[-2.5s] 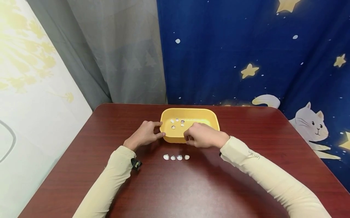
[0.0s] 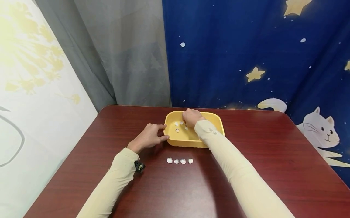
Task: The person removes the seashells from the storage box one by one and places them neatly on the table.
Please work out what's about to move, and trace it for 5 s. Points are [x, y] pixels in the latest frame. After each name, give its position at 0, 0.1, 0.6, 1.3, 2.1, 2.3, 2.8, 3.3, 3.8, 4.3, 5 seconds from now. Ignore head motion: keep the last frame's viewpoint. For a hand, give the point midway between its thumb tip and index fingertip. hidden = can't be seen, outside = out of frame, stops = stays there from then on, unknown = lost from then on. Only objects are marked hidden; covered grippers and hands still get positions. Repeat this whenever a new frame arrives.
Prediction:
right hand: [184, 124] [184, 124] [192, 118] [197, 135] [198, 161] [197, 161] [197, 161] [197, 160] [197, 161] [198, 159] [198, 150]

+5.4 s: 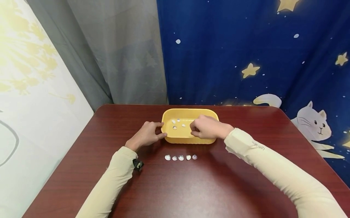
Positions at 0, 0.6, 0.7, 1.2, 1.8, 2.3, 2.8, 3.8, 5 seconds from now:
small cream seashell: [174, 128] [174, 128] [174, 128] [174, 128] hidden hidden hidden hidden [175, 158]
right hand: [192, 135] [180, 123] [178, 123] [174, 125] [172, 127] [172, 125] [173, 122] [175, 138] [172, 158]

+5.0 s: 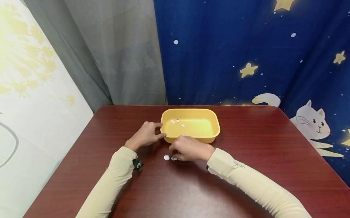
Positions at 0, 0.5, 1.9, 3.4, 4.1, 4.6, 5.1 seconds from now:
small cream seashell: [174, 158] [172, 162] [167, 166] stops
right hand: [171, 158] [167, 161] [164, 165] [164, 159] [170, 145] [175, 126] [174, 121]

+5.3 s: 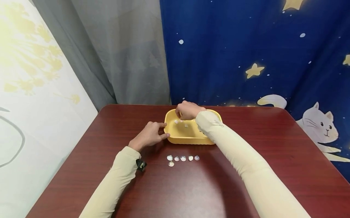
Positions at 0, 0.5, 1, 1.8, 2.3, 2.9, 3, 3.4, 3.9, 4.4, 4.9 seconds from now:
small white and lilac seashell: [181, 121] hidden hidden hidden hidden [188, 118] [188, 118] [190, 119] [189, 132] [187, 149] [182, 160]
right hand: [178, 120] [177, 120] [179, 121] [177, 122] [180, 123] [184, 120] [184, 119] [184, 121] [184, 132] [181, 147] [178, 161]

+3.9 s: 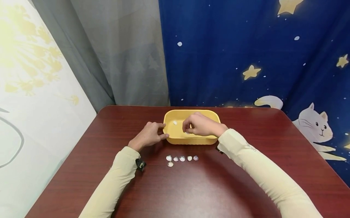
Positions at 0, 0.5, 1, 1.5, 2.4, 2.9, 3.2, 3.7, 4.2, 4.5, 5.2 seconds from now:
small white and lilac seashell: [188, 132] [186, 148] [181, 160] [178, 164] stops
right hand: [183, 132] [180, 147] [177, 161] [174, 164] [174, 165] [174, 160] [177, 152] [184, 133] [186, 123] [183, 126] [183, 125]

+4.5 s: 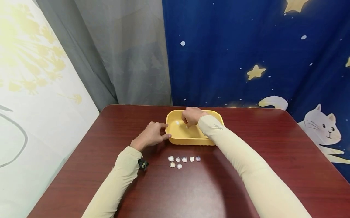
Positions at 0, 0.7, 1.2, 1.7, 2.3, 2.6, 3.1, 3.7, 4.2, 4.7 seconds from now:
small white seashell: [187, 127] hidden hidden hidden hidden hidden hidden [191, 160] [187, 167] [187, 167]
right hand: [185, 127] [185, 126] [186, 124] [188, 120] [187, 123] [189, 129] [191, 138] [186, 158] [184, 166] [184, 167]

